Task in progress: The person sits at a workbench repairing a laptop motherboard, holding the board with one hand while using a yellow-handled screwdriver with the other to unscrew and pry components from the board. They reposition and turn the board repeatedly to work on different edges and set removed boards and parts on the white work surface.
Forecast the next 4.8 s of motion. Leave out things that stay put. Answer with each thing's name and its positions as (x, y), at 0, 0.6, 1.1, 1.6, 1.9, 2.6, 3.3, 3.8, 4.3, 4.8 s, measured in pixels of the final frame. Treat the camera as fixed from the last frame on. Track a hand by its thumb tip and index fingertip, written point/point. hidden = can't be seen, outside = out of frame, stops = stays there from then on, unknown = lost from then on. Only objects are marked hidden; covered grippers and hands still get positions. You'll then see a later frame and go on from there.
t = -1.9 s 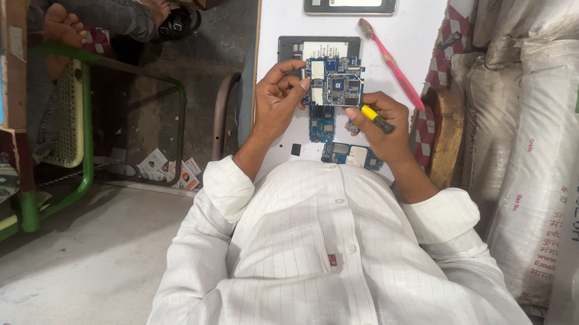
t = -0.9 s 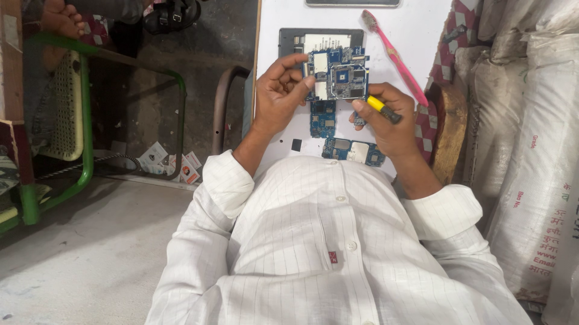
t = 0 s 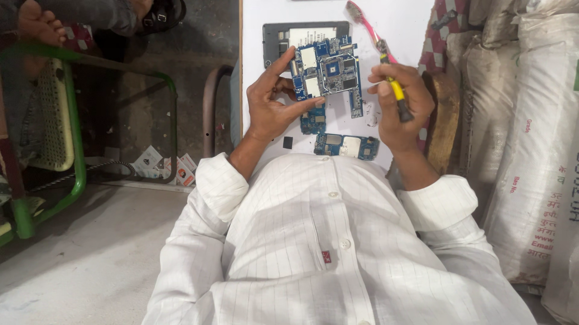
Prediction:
yellow and black screwdriver: (392, 79) (373, 92) (376, 93) (374, 95) stops
left hand: (320, 100)/(294, 48) (320, 101)/(294, 50) (319, 99)/(291, 44) (294, 73)/(295, 49) (294, 72)/(294, 53) (294, 72)/(294, 54) (288, 71)/(294, 55) (287, 69)/(295, 61) (285, 65)/(293, 60) (291, 75)/(293, 56)
right hand: (378, 86)/(379, 71) (369, 92)/(368, 76) (365, 84)/(356, 85) (358, 92)/(356, 90) (356, 93)/(355, 89) (355, 93)/(353, 90) stops

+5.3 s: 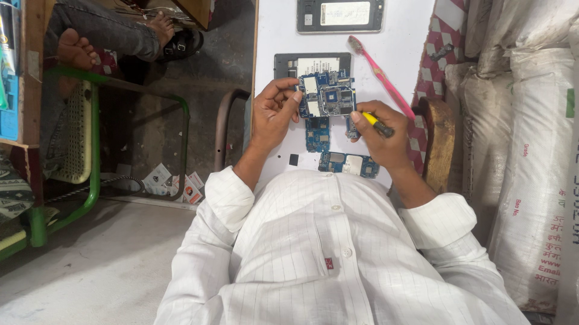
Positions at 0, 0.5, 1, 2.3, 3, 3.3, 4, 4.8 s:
yellow and black screwdriver: (369, 118) (364, 125) (365, 123) (380, 112) stops
left hand: (299, 95)/(300, 80) (296, 92)/(299, 83) (301, 100)/(299, 81) (325, 118)/(301, 72) stops
right hand: (355, 116)/(352, 112) (348, 122)/(349, 118) (350, 120)/(349, 116) (364, 110)/(362, 103) stops

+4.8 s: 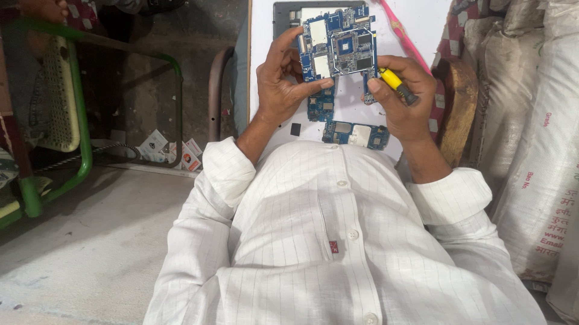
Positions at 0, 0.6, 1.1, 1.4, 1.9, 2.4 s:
blue circuit board with two white patches: (338, 43) (330, 37) (329, 41) (333, 50) (341, 64) (342, 64)
yellow and black screwdriver: (390, 79) (383, 79) (387, 69) (396, 65) (401, 67) (404, 68)
left hand: (331, 81)/(303, 29) (326, 74)/(292, 26) (333, 84)/(286, 19) (339, 102)/(304, 30) (340, 120)/(312, 46) (341, 112)/(311, 45)
right hand: (371, 82)/(373, 62) (358, 94)/(373, 59) (365, 84)/(380, 54) (376, 76)/(386, 51) (373, 76)/(391, 56) (375, 76)/(395, 56)

